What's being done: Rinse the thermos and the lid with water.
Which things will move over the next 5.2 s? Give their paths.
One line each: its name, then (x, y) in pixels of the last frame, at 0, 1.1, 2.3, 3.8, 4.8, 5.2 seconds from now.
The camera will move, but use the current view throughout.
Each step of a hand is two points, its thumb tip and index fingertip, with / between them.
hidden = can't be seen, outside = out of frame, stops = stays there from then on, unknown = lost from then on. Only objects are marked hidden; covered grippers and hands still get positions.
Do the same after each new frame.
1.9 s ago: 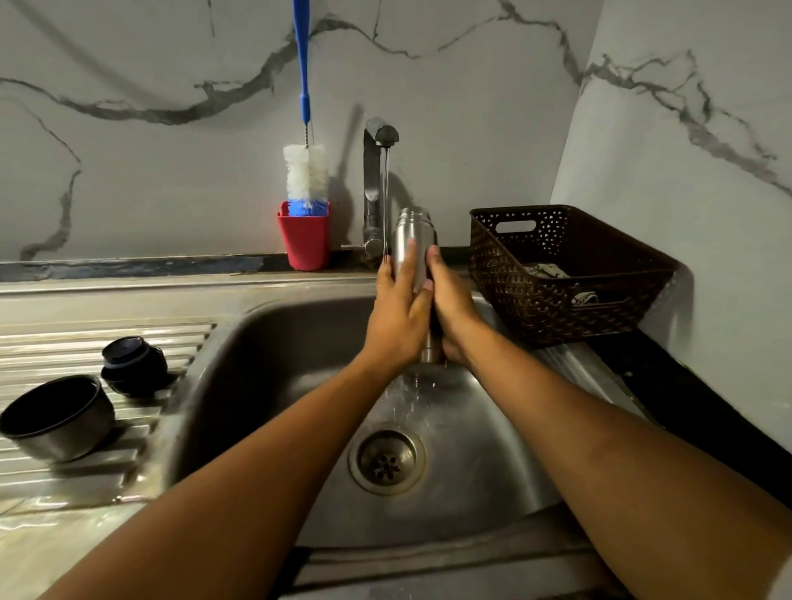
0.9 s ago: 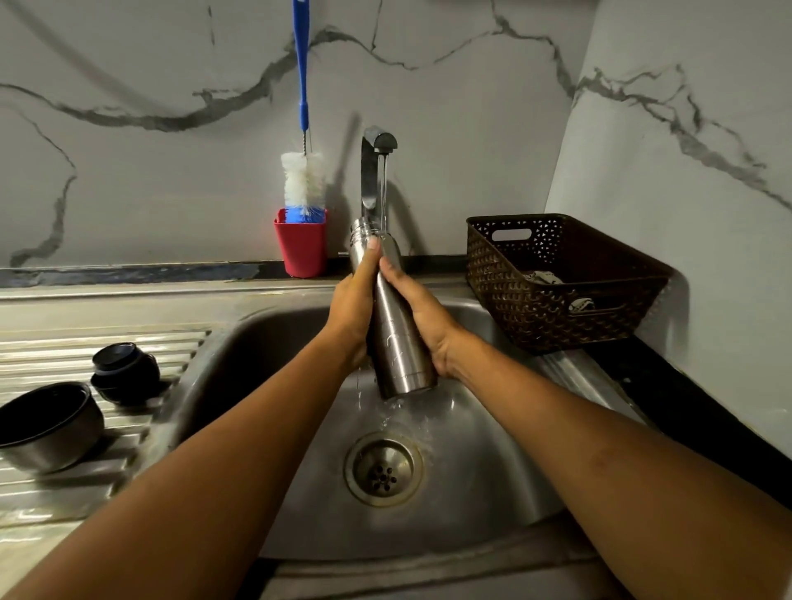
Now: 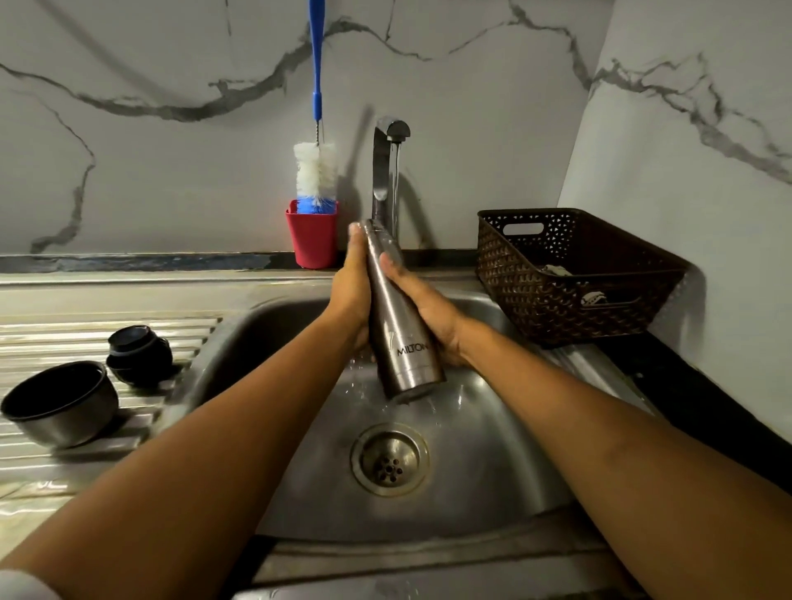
stainless steel thermos: (398, 313) (423, 290) (401, 339) (398, 304) stops
left hand: (365, 227)/(391, 255) (419, 249)/(390, 226) (374, 222)/(409, 256) (374, 256)/(408, 300) (381, 225)/(386, 248) (377, 224)/(359, 209)
right hand: (381, 257)/(367, 290) (410, 251)/(391, 276) (378, 348)/(393, 296) (401, 319)/(362, 289) (392, 258)/(365, 324) (392, 264)/(386, 287)

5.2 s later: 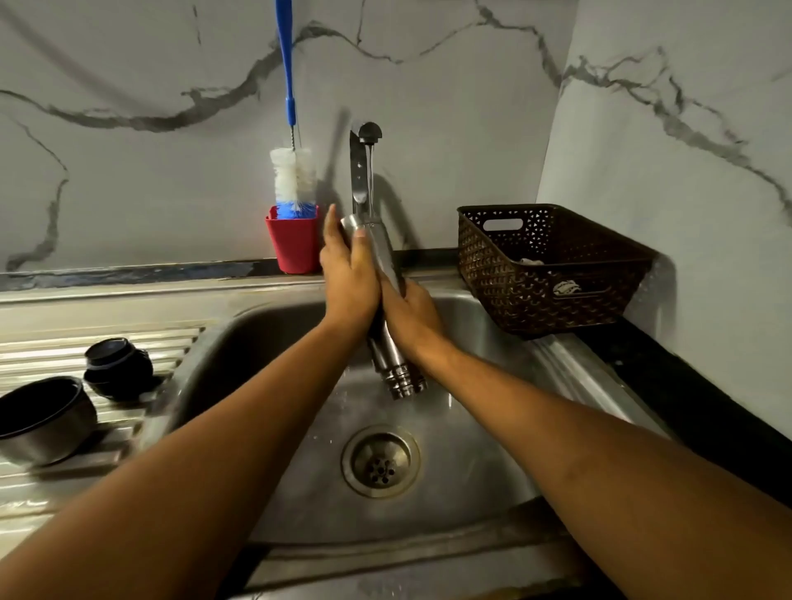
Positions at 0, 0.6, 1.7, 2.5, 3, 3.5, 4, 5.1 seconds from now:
stainless steel thermos: (382, 307) (376, 319) (395, 318) (367, 288) (368, 281) (384, 296) (380, 313) (387, 325)
left hand: (355, 226)/(338, 212) (385, 214)/(370, 223) (368, 209)/(398, 251) (302, 236)/(303, 270) (340, 290)/(349, 324) (363, 249)/(394, 287) (387, 216)/(383, 243) (333, 229)/(384, 251)
right hand: (372, 265)/(368, 288) (344, 318)/(363, 293) (359, 279)/(370, 305) (385, 289)/(405, 271) (373, 215)/(410, 213) (357, 232)/(375, 260) (378, 231)/(351, 274) (357, 299)/(385, 273)

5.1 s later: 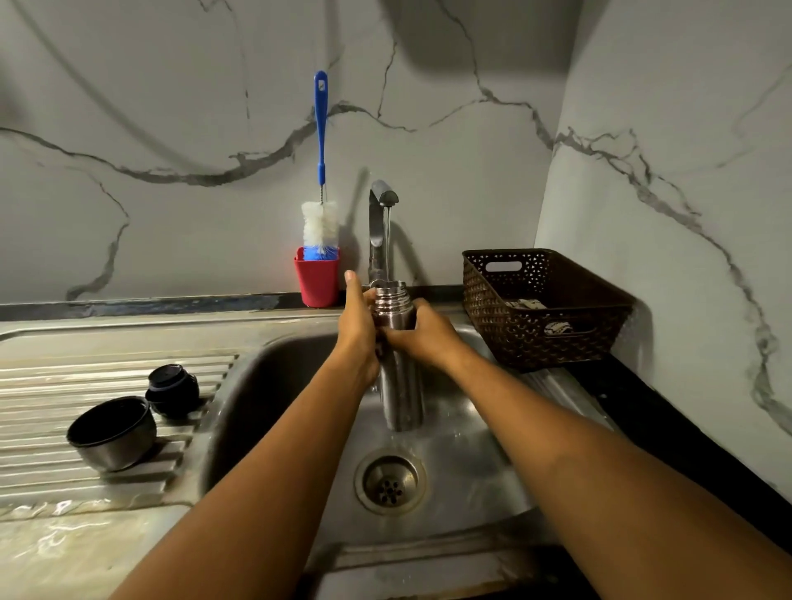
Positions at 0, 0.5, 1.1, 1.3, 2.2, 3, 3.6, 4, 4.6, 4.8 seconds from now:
stainless steel thermos: (398, 356) (393, 366) (386, 366) (386, 366) (385, 370) (389, 345) (380, 335) (391, 344) (390, 360) (374, 344)
left hand: (355, 275)/(398, 293) (343, 281)/(390, 301) (344, 275)/(387, 297) (342, 278)/(385, 299) (347, 292)/(388, 315) (369, 314)/(346, 331) (393, 251)/(367, 273) (335, 256)/(358, 290) (357, 274)/(382, 309) (338, 257)/(373, 305)
right hand: (373, 333)/(397, 310) (367, 344)/(396, 320) (365, 334)/(398, 317) (362, 334)/(399, 316) (362, 343)/(393, 312) (417, 314)/(419, 340) (350, 348)/(378, 310) (372, 325)/(387, 328) (373, 352)/(385, 333) (354, 341)/(376, 305)

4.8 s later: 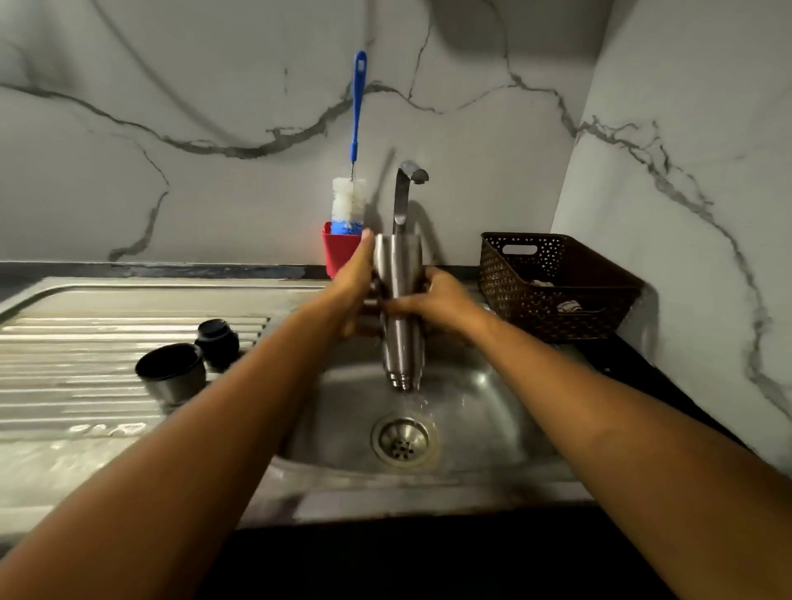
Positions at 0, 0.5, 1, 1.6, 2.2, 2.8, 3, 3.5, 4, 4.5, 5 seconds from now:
stainless steel thermos: (400, 310) (380, 296) (263, 220) (211, 248) stops
black thermos stopper lid: (218, 344) (218, 344) (218, 344) (218, 344) (218, 344) (217, 348) (225, 341) (337, 284) (426, 283) (412, 305) (406, 305)
chrome tap handle: hidden hidden (372, 256) (372, 256) (372, 256) (372, 256) (372, 256) (387, 247) (399, 241) (391, 260) (391, 262)
left hand: (372, 229)/(400, 276) (350, 258)/(376, 283) (213, 138)/(259, 200) (164, 181)/(204, 226) (164, 192)/(191, 230) (186, 269)/(198, 321) (196, 271)/(205, 331) (315, 239)/(327, 272) (412, 243)/(405, 237) (393, 260)/(401, 270) (402, 262)/(411, 296)
right hand: (382, 307)/(401, 276) (355, 312)/(388, 278) (236, 215)/(281, 186) (185, 238)/(223, 216) (185, 249)/(229, 223) (189, 329)/(220, 318) (202, 334)/(218, 324) (327, 263)/(340, 264) (425, 269)/(428, 279) (409, 287)/(415, 290) (411, 278)/(412, 302)

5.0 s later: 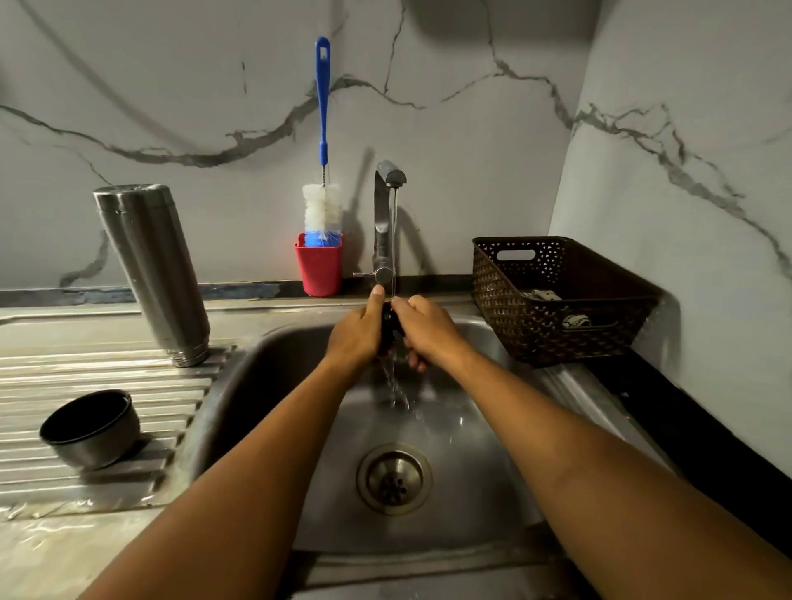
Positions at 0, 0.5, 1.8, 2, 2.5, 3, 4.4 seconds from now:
black thermos stopper lid: (390, 325) (385, 325) (390, 320) (398, 316) (391, 337) (394, 354) (384, 342)
left hand: (381, 278)/(396, 315) (376, 288)/(410, 316) (386, 283)/(412, 318) (395, 290)/(403, 305) (389, 314)/(398, 333) (396, 341)/(400, 352) (370, 316)/(388, 343)
right hand: (394, 295)/(397, 322) (387, 298)/(391, 311) (396, 285)/(398, 299) (408, 280)/(395, 303) (387, 314)/(402, 323) (392, 334)/(390, 336) (378, 321)/(375, 331)

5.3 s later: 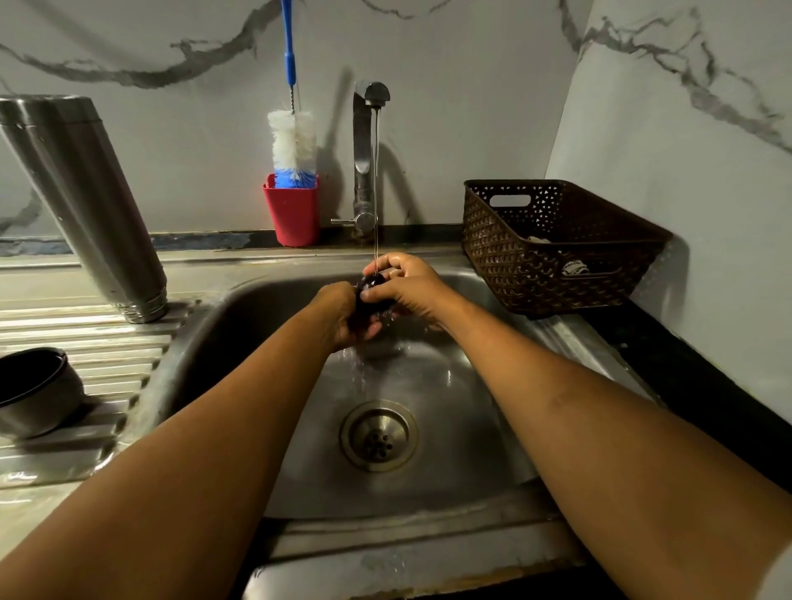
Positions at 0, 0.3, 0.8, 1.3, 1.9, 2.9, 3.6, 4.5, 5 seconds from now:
left hand: (353, 298)/(376, 302) (355, 272)/(388, 295) (373, 273)/(395, 297) (366, 291)/(384, 292) (377, 275)/(386, 292) (351, 256)/(357, 290) (344, 263)/(355, 277) (339, 273)/(364, 294) (342, 272)/(363, 295)
right hand: (366, 292)/(367, 274) (352, 279)/(370, 273) (382, 264)/(379, 277) (381, 278)/(379, 283) (375, 261)/(387, 276) (365, 267)/(360, 295) (384, 266)/(359, 300) (389, 277)/(370, 304) (375, 274)/(365, 303)

